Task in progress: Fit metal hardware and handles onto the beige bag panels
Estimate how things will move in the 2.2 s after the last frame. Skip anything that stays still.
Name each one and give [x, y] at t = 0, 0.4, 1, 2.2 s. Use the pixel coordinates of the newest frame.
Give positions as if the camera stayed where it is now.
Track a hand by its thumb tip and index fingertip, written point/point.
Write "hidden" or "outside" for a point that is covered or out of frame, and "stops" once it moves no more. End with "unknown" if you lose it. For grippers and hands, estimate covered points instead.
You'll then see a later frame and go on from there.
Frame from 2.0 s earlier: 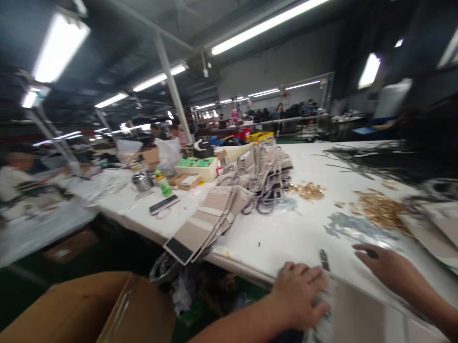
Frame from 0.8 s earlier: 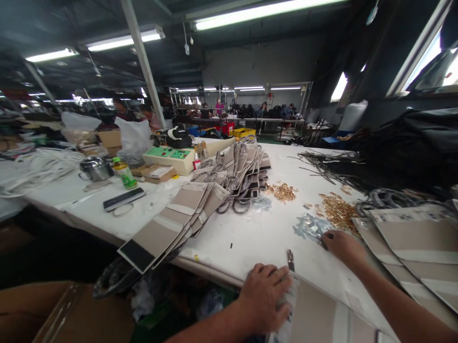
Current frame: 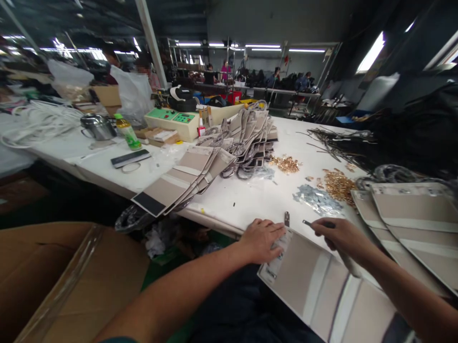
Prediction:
beige bag panel with metal clasp: [329, 291] [319, 296] [317, 293] [324, 281]
dark-handled metal hand tool: [345, 255] [318, 267] [319, 269] hidden
small silver metal plate: [307, 223] [289, 230] stops
left hand: [284, 251]/[287, 231] [284, 251]/[287, 230] [283, 250]/[288, 231] [291, 231]/[281, 230]
right hand: [310, 224]/[314, 234] [290, 235]/[294, 247] [290, 235]/[294, 246] unknown

